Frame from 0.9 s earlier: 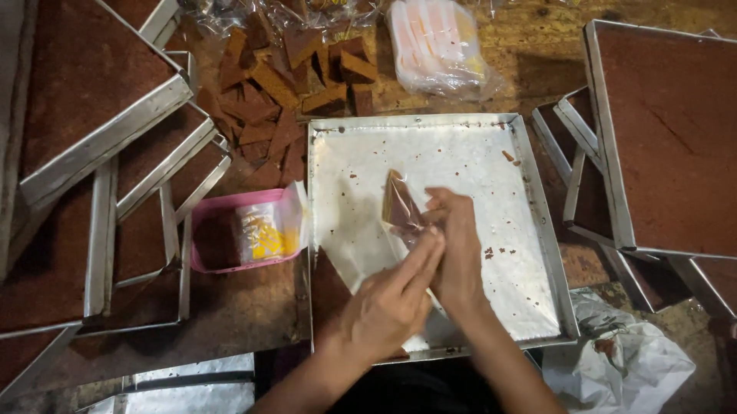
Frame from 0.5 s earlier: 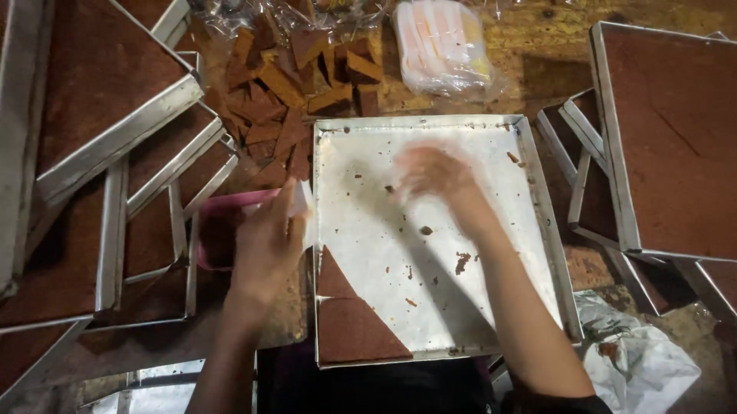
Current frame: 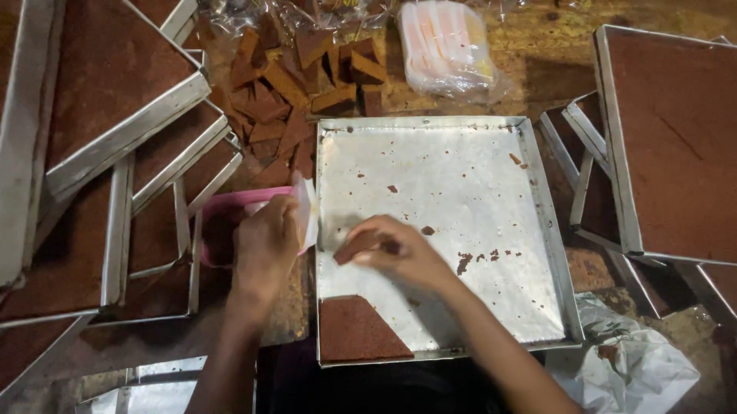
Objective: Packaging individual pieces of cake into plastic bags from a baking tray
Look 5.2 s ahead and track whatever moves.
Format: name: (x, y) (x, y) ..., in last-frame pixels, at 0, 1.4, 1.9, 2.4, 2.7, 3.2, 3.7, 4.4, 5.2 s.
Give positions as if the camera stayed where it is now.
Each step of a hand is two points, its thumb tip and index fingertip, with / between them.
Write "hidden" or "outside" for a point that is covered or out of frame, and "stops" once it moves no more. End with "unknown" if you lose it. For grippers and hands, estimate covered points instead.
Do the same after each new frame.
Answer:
triangular brown cake piece: (380, 337) (380, 337) (399, 284) (419, 250) (381, 212) hidden hidden hidden hidden
triangular brown cake piece: (347, 316) (347, 316) (347, 316) (347, 316) (347, 316) (347, 316) (390, 251) (412, 241) hidden
small clear plastic bag: hidden hidden (300, 220) (360, 215) (383, 206) hidden hidden hidden hidden
small clear plastic bag: hidden hidden hidden hidden hidden hidden (295, 213) (318, 208) hidden
left hand: (293, 213)/(297, 211) (317, 203)/(307, 177) (289, 214)/(297, 212) (384, 276)/(391, 210) (414, 281)/(434, 224) (307, 198)/(311, 171) (291, 211)/(289, 214) (334, 240)/(347, 193) (307, 214)/(309, 180)
right hand: (348, 263)/(344, 243) (472, 228)/(466, 206) (401, 301)/(396, 279) (423, 264)/(420, 231) (416, 256)/(415, 228) (457, 202)/(480, 163) (382, 283)/(381, 255) (434, 245)/(418, 227) (434, 176)/(440, 155)

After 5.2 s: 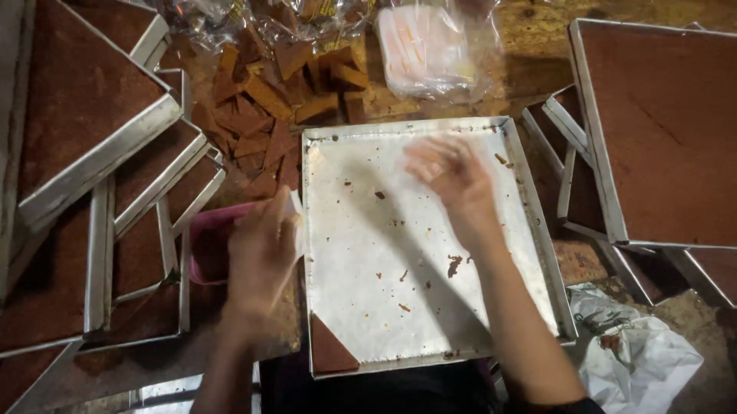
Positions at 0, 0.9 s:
triangular brown cake piece: (328, 351) (370, 271)
left hand: (294, 226)/(295, 193) (347, 271)/(347, 230)
right hand: (416, 182)/(421, 160) (399, 269)/(408, 255)

